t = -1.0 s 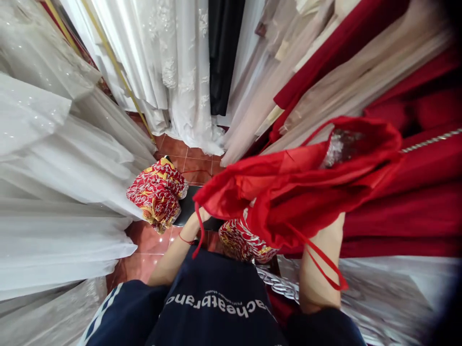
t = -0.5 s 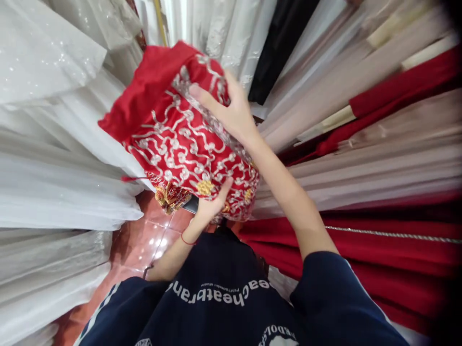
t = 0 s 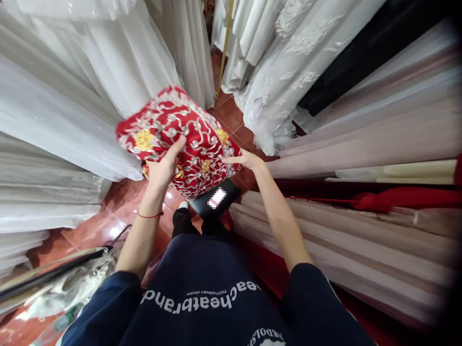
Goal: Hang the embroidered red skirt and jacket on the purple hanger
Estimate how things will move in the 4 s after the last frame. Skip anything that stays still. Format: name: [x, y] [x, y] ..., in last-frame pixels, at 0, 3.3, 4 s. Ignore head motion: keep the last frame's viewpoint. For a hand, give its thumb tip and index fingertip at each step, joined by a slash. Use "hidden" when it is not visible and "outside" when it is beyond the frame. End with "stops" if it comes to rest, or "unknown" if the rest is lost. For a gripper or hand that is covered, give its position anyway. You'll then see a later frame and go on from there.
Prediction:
left hand: [184, 138]/[177, 134] [172, 143]/[161, 148] [177, 147]/[164, 151]
right hand: [218, 155]/[214, 141] [212, 173]/[210, 166] [204, 201]/[201, 203]

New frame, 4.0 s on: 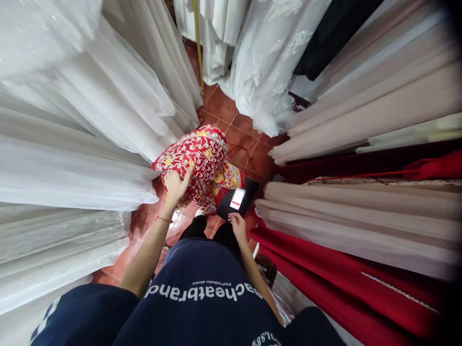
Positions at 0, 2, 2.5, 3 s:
embroidered red skirt: [196, 163] [229, 199] [248, 204] [243, 197]
right hand: [233, 213]/[229, 215] [235, 233]/[232, 229] [296, 225]/[298, 224] [259, 209]/[252, 208]

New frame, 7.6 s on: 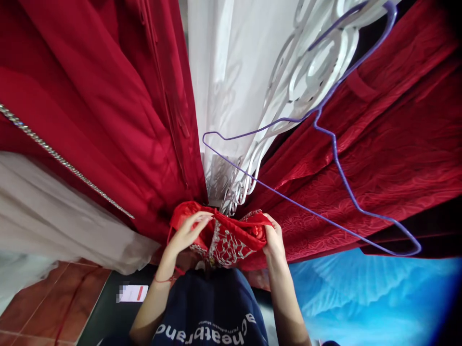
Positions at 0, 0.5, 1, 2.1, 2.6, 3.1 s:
embroidered red skirt: [225, 238] [231, 238] [238, 245] [241, 237] [244, 239] [261, 240]
left hand: [204, 220]/[210, 218] [212, 212]/[207, 213] [198, 247]/[193, 253] [246, 272]/[238, 252] [197, 234]/[200, 230] [210, 195]/[205, 196]
right hand: [257, 216]/[258, 222] [269, 217]/[269, 222] [279, 216]/[278, 218] [282, 220]/[282, 220] [281, 227]/[285, 231] [308, 235]/[310, 236]

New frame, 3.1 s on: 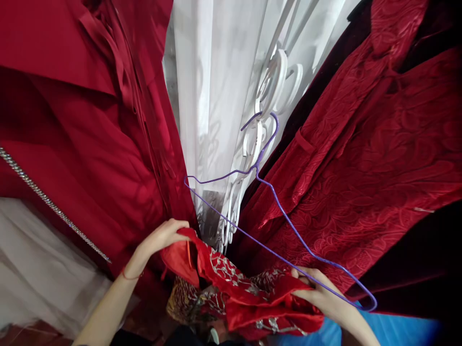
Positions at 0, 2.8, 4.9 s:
embroidered red skirt: [238, 290] [289, 298] [272, 277]
purple wire hanger: [261, 207] [272, 218] [260, 203]
left hand: [189, 234]/[186, 236] [216, 195]/[209, 194] [220, 196]/[212, 199]
right hand: [285, 284]/[291, 285] outside [414, 270]/[420, 298]

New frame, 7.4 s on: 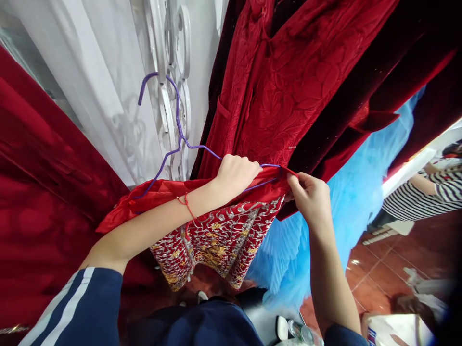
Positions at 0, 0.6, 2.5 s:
embroidered red skirt: [211, 231] [185, 234] [185, 219]
purple wire hanger: [191, 171] [178, 175] [188, 172]
left hand: [259, 168]/[248, 171] [235, 174]/[237, 171] [95, 205]/[100, 231]
right hand: [289, 175]/[293, 190] [249, 163]/[255, 179] [206, 233]/[214, 223]

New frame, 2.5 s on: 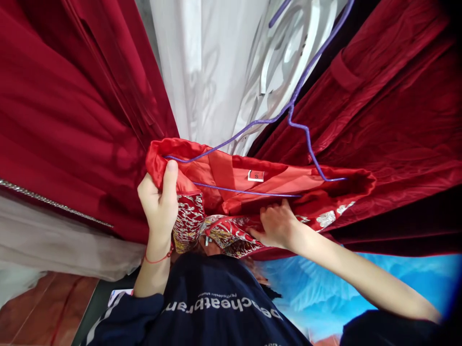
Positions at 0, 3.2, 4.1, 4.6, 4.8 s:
embroidered red skirt: [242, 204] [270, 208] [253, 210] [246, 205] [242, 202]
purple wire hanger: [278, 154] [285, 137] stops
left hand: [174, 162]/[171, 188] [223, 134]/[213, 135] [192, 202]/[193, 201] [195, 209]/[196, 204] [190, 208]/[194, 198]
right hand: [253, 225]/[264, 218] [197, 203]/[186, 186] [201, 201]/[202, 203] [196, 211]/[195, 214] [193, 208]/[192, 212]

